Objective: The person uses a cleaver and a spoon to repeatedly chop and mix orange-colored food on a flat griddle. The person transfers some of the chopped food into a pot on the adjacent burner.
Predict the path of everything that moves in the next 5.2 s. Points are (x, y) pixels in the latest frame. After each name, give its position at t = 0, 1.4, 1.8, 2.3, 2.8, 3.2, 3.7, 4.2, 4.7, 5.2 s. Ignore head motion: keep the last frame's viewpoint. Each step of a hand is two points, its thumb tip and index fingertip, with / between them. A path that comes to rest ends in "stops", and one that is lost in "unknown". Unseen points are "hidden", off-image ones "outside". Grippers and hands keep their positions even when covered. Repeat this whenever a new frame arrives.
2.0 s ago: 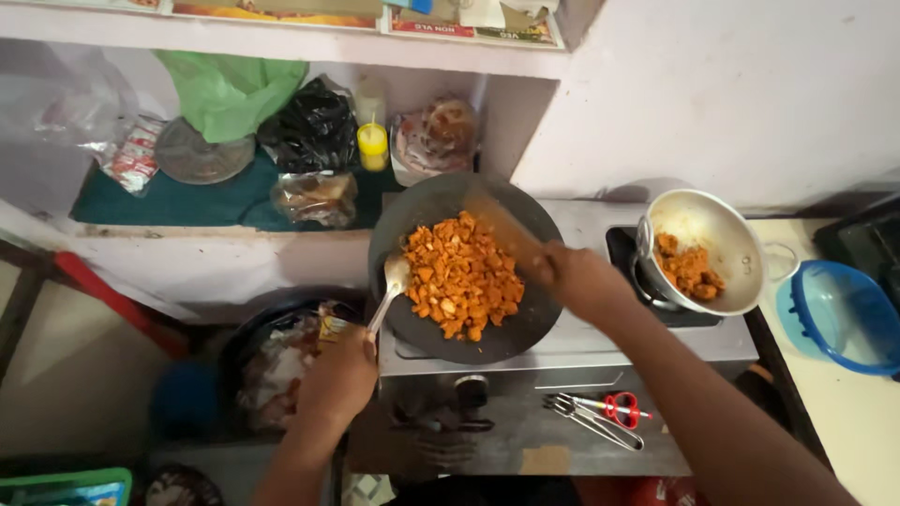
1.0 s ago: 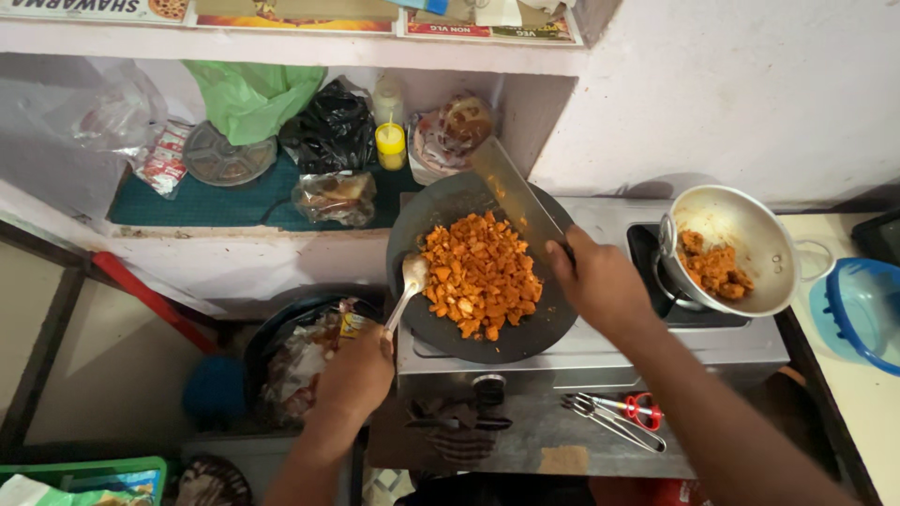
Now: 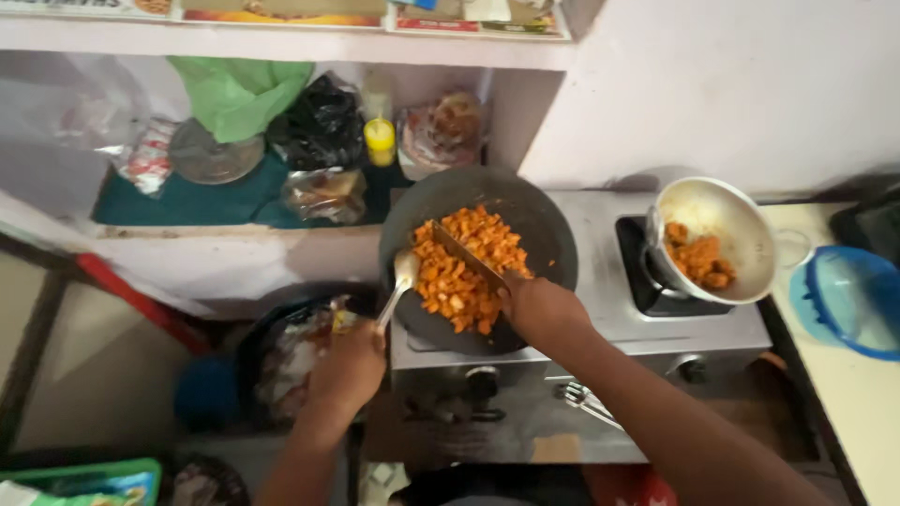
steel cleaver with black handle: (471, 257) (467, 260) (494, 227) (484, 261) (485, 268) (492, 265) (507, 241) (510, 230) (504, 237) (496, 263)
steel spoon: (398, 288) (399, 293) (401, 278) (404, 275) (407, 283) (398, 284) (393, 296) (385, 293) (379, 291) (387, 292)
left hand: (378, 335)/(376, 339) (381, 335)/(377, 343) (379, 322)/(378, 339) (383, 318)/(382, 335) (383, 326)/(383, 343) (373, 329)/(373, 344) (367, 343)/(369, 359) (361, 340)/(362, 358) (357, 335)/(360, 348) (362, 338)/(363, 345)
right hand: (501, 299)/(512, 294) (494, 321)/(493, 283) (514, 288)/(525, 276) (511, 298)/(521, 292) (515, 297)/(522, 290) (521, 295)/(526, 287) (541, 285)/(554, 281) (538, 275)/(551, 271) (529, 286)/(543, 285) (522, 295)/(530, 295)

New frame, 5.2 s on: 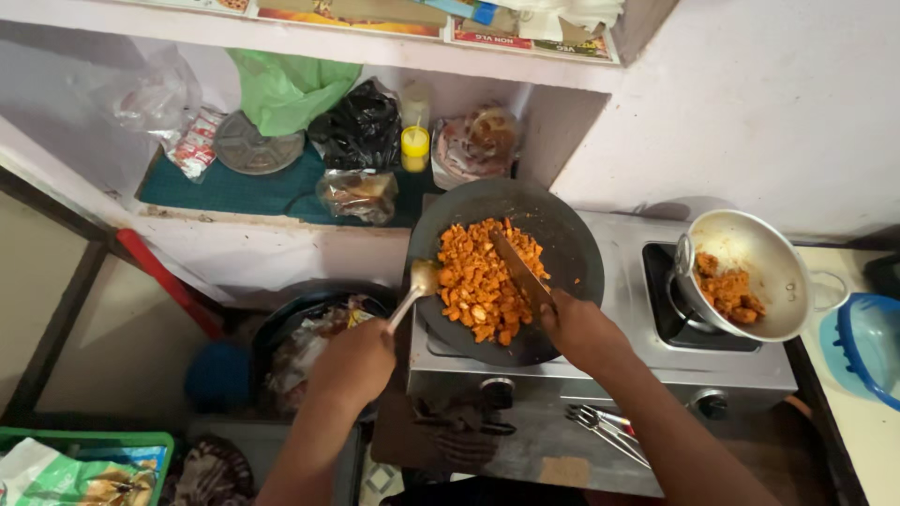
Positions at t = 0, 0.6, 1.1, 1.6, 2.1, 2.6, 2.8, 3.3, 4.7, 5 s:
steel cleaver with black handle: (522, 273) (521, 280) (543, 206) (526, 235) (501, 285) (493, 284) (506, 261) (533, 259) (548, 253) (546, 259)
steel spoon: (413, 294) (468, 274) (429, 269) (405, 283) (404, 282) (404, 281) (408, 275) (455, 245) (434, 343) (457, 308)
left hand: (387, 337)/(387, 344) (440, 309)/(438, 317) (404, 305)/(400, 323) (378, 323)/(377, 339) (379, 318)/(375, 334) (379, 313)/(376, 323) (380, 310)/(377, 321) (422, 274)/(419, 279) (430, 396)/(422, 399) (452, 350)/(443, 353)
right hand: (546, 306)/(554, 307) (539, 312)/(540, 323) (564, 267)/(572, 273) (555, 281)/(568, 285) (523, 323)/(535, 322) (517, 322)/(529, 320) (537, 304)/(549, 306) (553, 302)/(566, 306) (579, 285)/(581, 285) (576, 291)/(582, 291)

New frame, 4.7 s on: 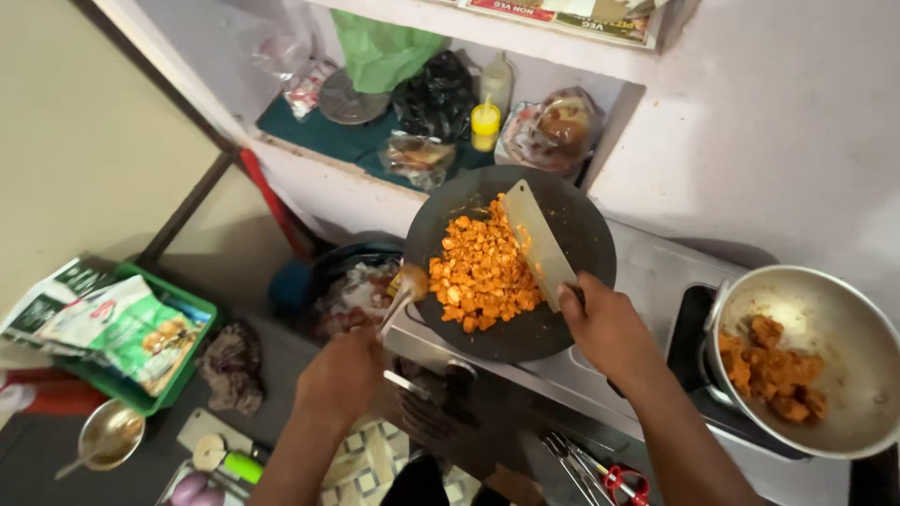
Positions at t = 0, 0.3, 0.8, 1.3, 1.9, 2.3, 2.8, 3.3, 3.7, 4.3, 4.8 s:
steel cleaver with black handle: (541, 246) (541, 252) (525, 282) (498, 266) (519, 264) (501, 274) (527, 230) (517, 242) (513, 264) (503, 293) (537, 281)
steel spoon: (402, 298) (437, 274) (444, 247) (379, 270) (428, 300) (455, 267) (415, 266) (380, 283) (389, 335) (438, 314) (448, 282)
left hand: (375, 341)/(375, 344) (414, 309)/(411, 312) (406, 275)/(399, 294) (347, 301)/(361, 301) (412, 330)/(409, 333) (439, 299)/(437, 306) (390, 295)/(397, 292) (352, 312)/(356, 318) (360, 371)/(369, 342) (418, 342)/(422, 325) (420, 307)/(431, 295)
right hand: (561, 289)/(573, 292) (561, 296)/(575, 300) (536, 316)/(533, 334) (510, 303)/(527, 304) (535, 309)/(549, 316) (520, 324)/(523, 336) (542, 289)/(562, 298) (535, 292)/(552, 294) (528, 306)/(544, 304) (545, 340)/(558, 334) (562, 316)/(572, 331)

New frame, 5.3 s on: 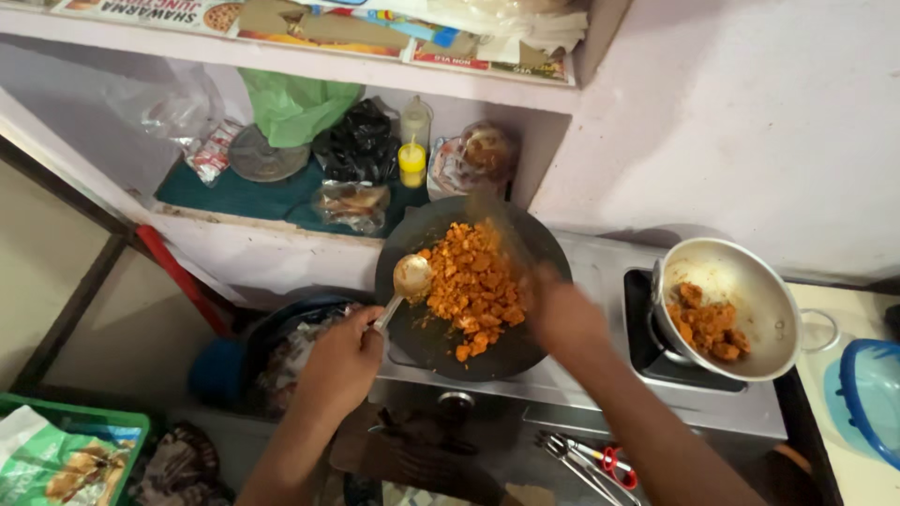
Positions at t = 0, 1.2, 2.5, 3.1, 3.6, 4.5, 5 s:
steel cleaver with black handle: (505, 238) (515, 249) (481, 279) (497, 303) (535, 280) (480, 287) (464, 279)
steel spoon: (399, 295) (383, 309) (392, 309) (457, 278) (427, 260) (386, 310) (386, 289)
left hand: (373, 334)/(378, 315) (352, 351)/(361, 330) (363, 344)/(370, 326) (426, 324)/(430, 293) (406, 311)/(403, 284) (368, 354)/(373, 337) (371, 338)/(374, 319)
right hand: (526, 284)/(544, 283) (542, 289)/(556, 296) (507, 318)/(513, 312) (522, 320)/(528, 340) (557, 311)/(553, 313) (500, 330)/(511, 316) (489, 311)/(498, 307)

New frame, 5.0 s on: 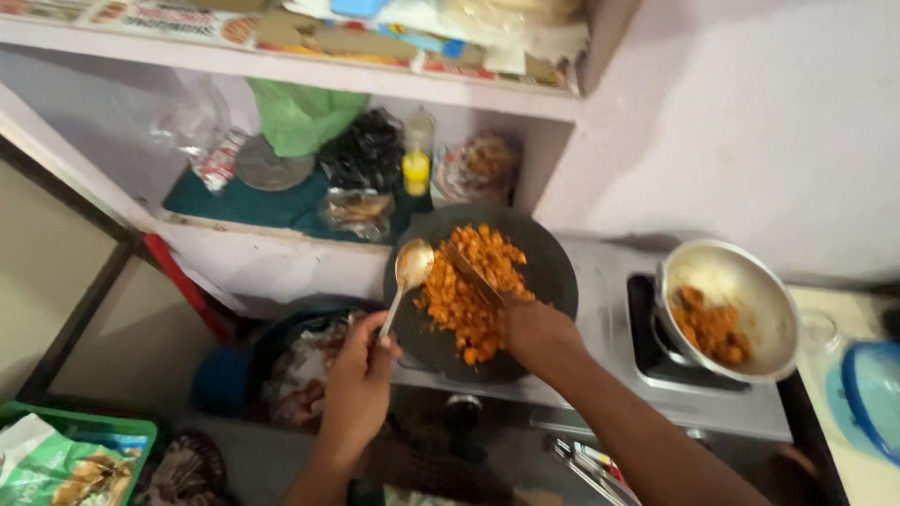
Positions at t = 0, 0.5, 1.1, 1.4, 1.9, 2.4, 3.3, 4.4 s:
steel cleaver with black handle: (477, 277) (493, 263) (507, 320) (518, 288) (524, 264) (515, 275) (501, 263) (488, 290)
steel spoon: (402, 287) (391, 303) (400, 307) (405, 314) (409, 302) (417, 285) (399, 262) (395, 269)
left hand: (388, 335)/(390, 316) (375, 349)/(380, 334) (387, 353)/(386, 335) (389, 363)/(391, 346) (390, 348)/(396, 332) (396, 325)/(400, 309) (376, 301)/(380, 288) (371, 307)/(376, 297)
right hand: (503, 308)/(511, 304) (527, 301)/(534, 295) (569, 334)/(568, 326) (562, 300)/(560, 296) (560, 274)/(571, 288) (535, 303)/(545, 297) (526, 304)/(539, 307) (516, 314)/(528, 316)

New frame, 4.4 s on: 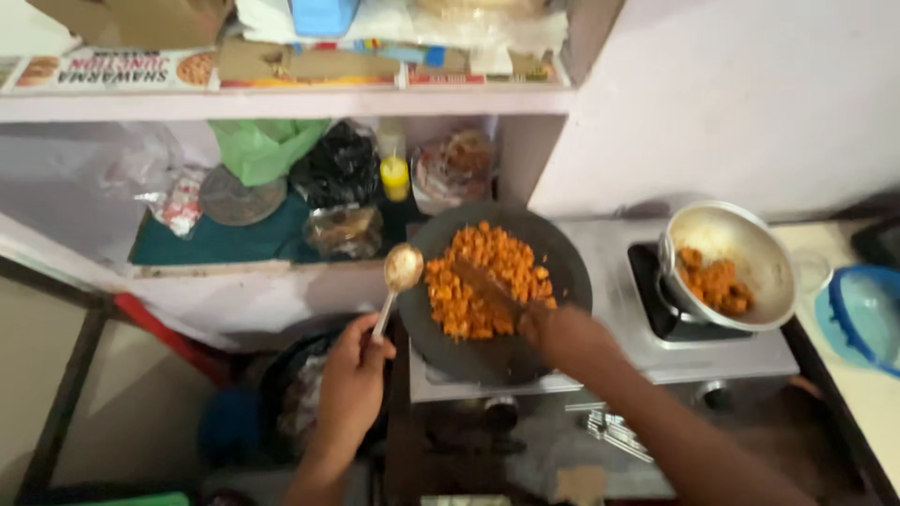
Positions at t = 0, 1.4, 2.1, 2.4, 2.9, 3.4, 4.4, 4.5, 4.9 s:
steel cleaver with black handle: (489, 291) (562, 274) (526, 266) (485, 272) (511, 274) (507, 239) (512, 259) (508, 258) (515, 248)
steel spoon: (394, 290) (403, 296) (402, 301) (389, 302) (388, 305) (386, 308) (399, 300) (401, 300) (405, 315)
left hand: (378, 334)/(379, 321) (385, 341)/(386, 327) (381, 350)/(386, 336) (368, 348)/(377, 333) (369, 348)/(374, 332) (365, 355)/(371, 338) (381, 345)/(384, 329) (383, 350)/(383, 331) (395, 364)/(396, 346)
right hand: (523, 310)/(533, 309) (581, 309)/(585, 322) (526, 305)/(538, 306) (502, 324)/(517, 313) (521, 318)/(535, 318) (527, 293)/(540, 292) (533, 285)/(543, 282) (535, 286)/(541, 282) (545, 273)/(551, 268)

